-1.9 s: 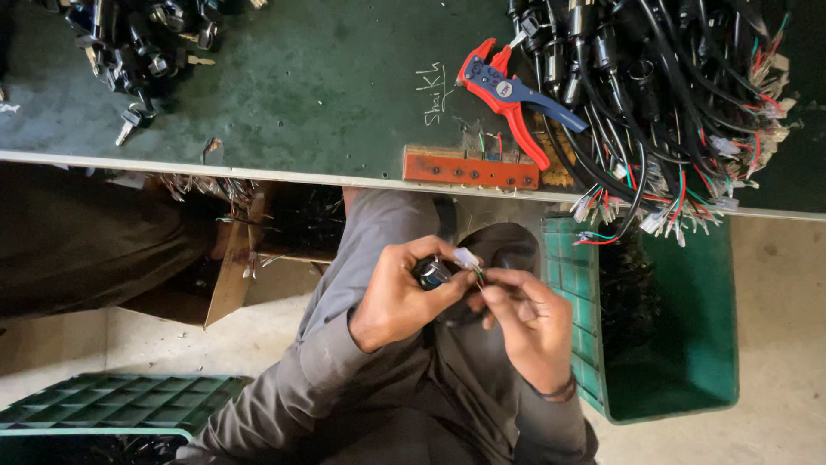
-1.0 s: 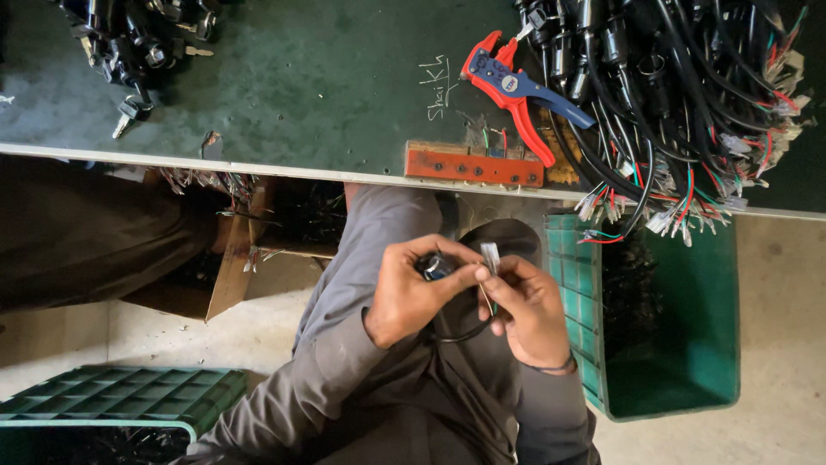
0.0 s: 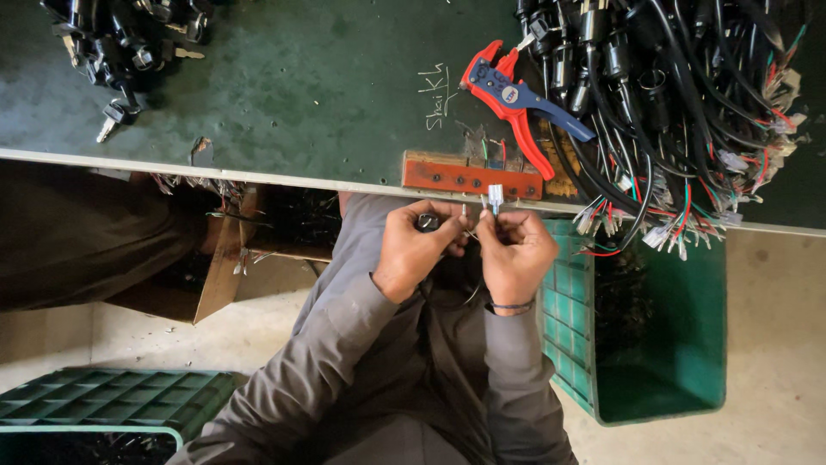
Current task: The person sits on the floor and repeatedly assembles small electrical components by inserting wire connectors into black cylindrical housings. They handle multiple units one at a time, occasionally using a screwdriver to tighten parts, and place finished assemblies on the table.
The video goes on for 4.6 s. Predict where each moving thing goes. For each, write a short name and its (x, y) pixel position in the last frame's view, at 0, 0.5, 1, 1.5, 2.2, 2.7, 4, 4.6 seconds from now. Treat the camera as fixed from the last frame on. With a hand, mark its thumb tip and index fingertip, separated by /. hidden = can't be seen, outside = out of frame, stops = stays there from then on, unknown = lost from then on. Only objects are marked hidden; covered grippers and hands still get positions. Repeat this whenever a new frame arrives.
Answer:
left hand: (461, 217)/(463, 217) (462, 204)/(463, 206) (477, 215)/(475, 234) (477, 215)/(475, 234) (477, 214)/(481, 230) (479, 213)/(477, 230) (478, 210)/(473, 222) (476, 208)/(473, 217)
right hand: (484, 212)/(495, 221) (498, 211)/(508, 207) (501, 220)/(503, 226) (500, 213)/(502, 221) (522, 214)/(519, 216) (511, 212)/(509, 229) (515, 221)/(503, 232) (484, 220)/(474, 222)

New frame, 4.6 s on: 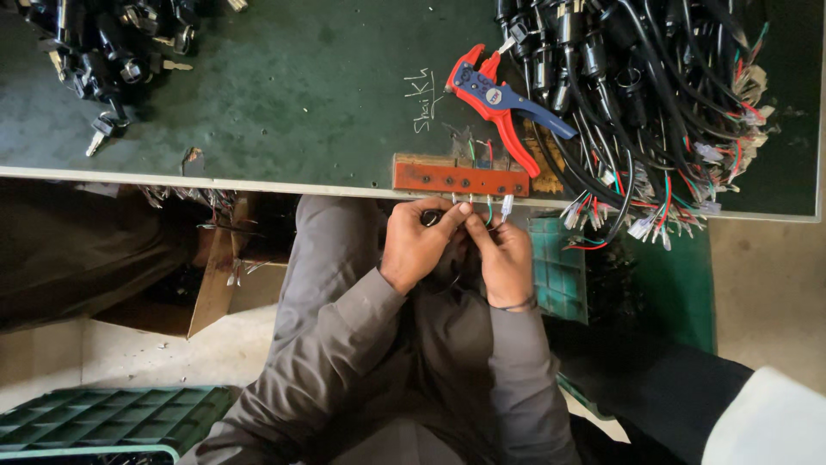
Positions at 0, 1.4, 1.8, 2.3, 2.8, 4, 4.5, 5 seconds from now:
black ignition switch with wire lead: (432, 218) (460, 286) (459, 288) (450, 284) (455, 297) (482, 309) stops
black-headed keys on a ring: hidden (479, 299) (475, 291) (558, 311) (497, 307) (523, 316) stops
left hand: (464, 207)/(462, 216) (460, 316)/(472, 269) (478, 322)/(486, 255) (457, 302)/(471, 268) (461, 317)/(480, 280) (458, 212)/(463, 225) (458, 215)/(461, 229) (455, 206)/(450, 214)
right hand: (472, 219)/(463, 222) (473, 309)/(483, 290) (485, 303)/(490, 287) (585, 306)/(570, 311) (503, 294)/(506, 306) (527, 296)/(524, 316) stops

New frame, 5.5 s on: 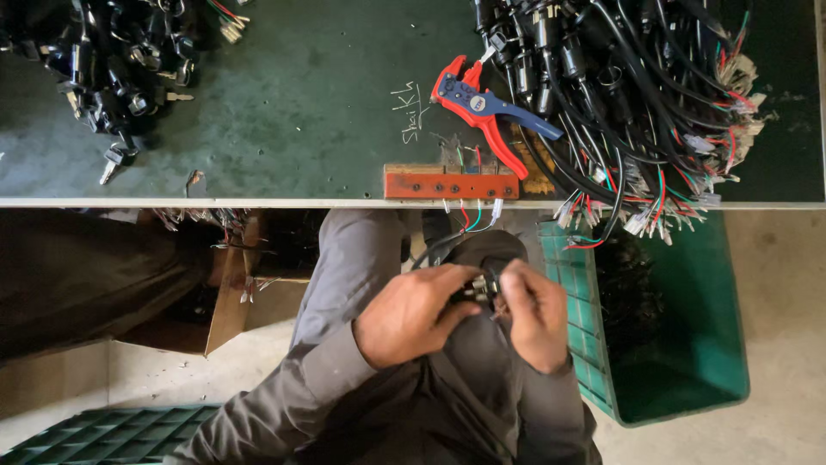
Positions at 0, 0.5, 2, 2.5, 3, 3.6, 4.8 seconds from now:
black-headed keys on a ring: (498, 291) (501, 303) hidden (493, 303) (501, 307) (492, 305) (520, 307)
left hand: (478, 311)/(478, 271) (469, 324)/(481, 288) (465, 322)/(476, 284) (466, 315)/(479, 276) (471, 325)/(481, 284) (467, 323)/(474, 284) (449, 207)/(450, 213)
right hand: (513, 275)/(502, 289) (481, 210)/(480, 211) (495, 290)/(501, 321) (505, 283)/(491, 323) (476, 213)/(473, 214) (478, 207)/(478, 213) (525, 283)/(518, 299)

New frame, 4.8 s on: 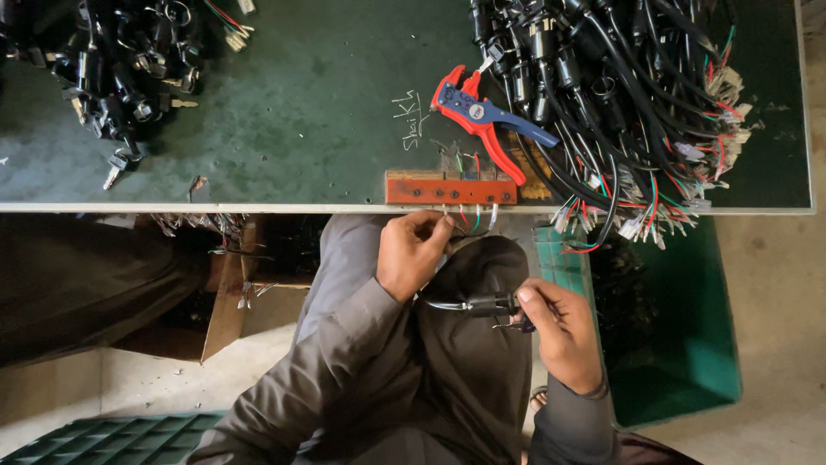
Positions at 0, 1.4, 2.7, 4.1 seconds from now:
black ignition switch with wire lead: (483, 305) (489, 307) (495, 318) hidden
black-headed keys on a ring: (520, 316) (527, 318) (514, 351) hidden
left hand: (450, 219)/(451, 225) (463, 217)/(460, 231) (489, 344)/(500, 309) (118, 26)/(111, 19)
right hand: (525, 292)/(518, 308) (533, 294)/(521, 303) (521, 312)/(505, 332) (509, 286)/(492, 289)

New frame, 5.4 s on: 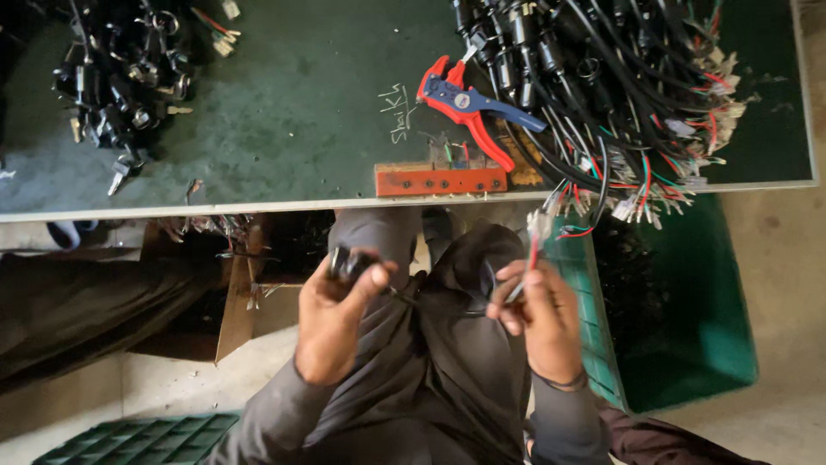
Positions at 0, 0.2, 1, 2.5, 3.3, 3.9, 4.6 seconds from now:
black ignition switch with wire lead: (354, 269) (410, 273) (409, 270) (416, 231) (408, 226) (408, 228) (415, 223)
left hand: (383, 276)/(377, 256) (440, 289)/(435, 261) (446, 270)/(447, 266) (447, 224)/(450, 235) (443, 220)/(444, 230) stops
right hand: (536, 276)/(506, 277) (478, 300)/(457, 300) (460, 278)/(460, 273) (469, 214)/(477, 209) (497, 218)/(490, 224) (482, 224)/(487, 225) (456, 234)/(448, 242)

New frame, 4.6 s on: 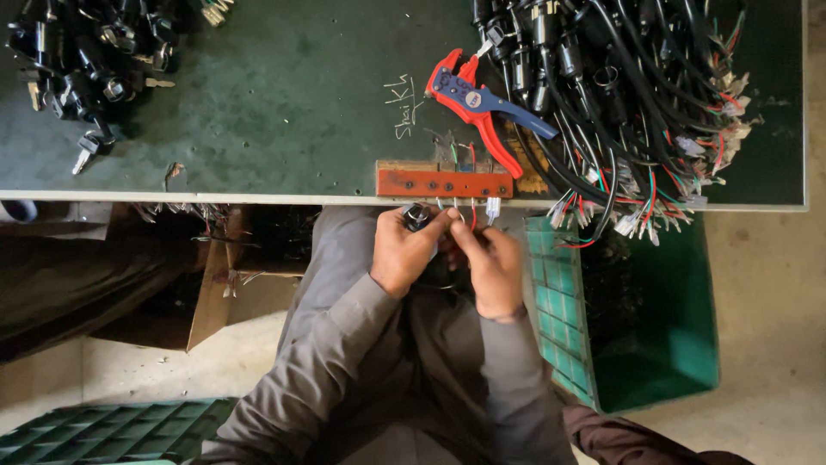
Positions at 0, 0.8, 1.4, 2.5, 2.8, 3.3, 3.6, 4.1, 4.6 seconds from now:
black ignition switch with wire lead: (417, 217) (454, 289) (468, 308) (452, 294) (464, 299) (468, 296) (521, 230) (652, 67) (634, 27)
left hand: (448, 212)/(447, 222) (435, 313)/(455, 289) (454, 327)/(463, 299) (448, 311)/(472, 281) (454, 317)/(474, 285) (458, 342)/(435, 295) (446, 420)/(424, 390) outside outside
right hand: (459, 231)/(450, 238) (472, 291)/(471, 305) (471, 327)/(484, 297) (500, 311)/(506, 295) (480, 297)/(483, 322) (470, 412)/(475, 403) (695, 106)/(708, 91) (576, 202)/(595, 177) (604, 156)/(605, 160)

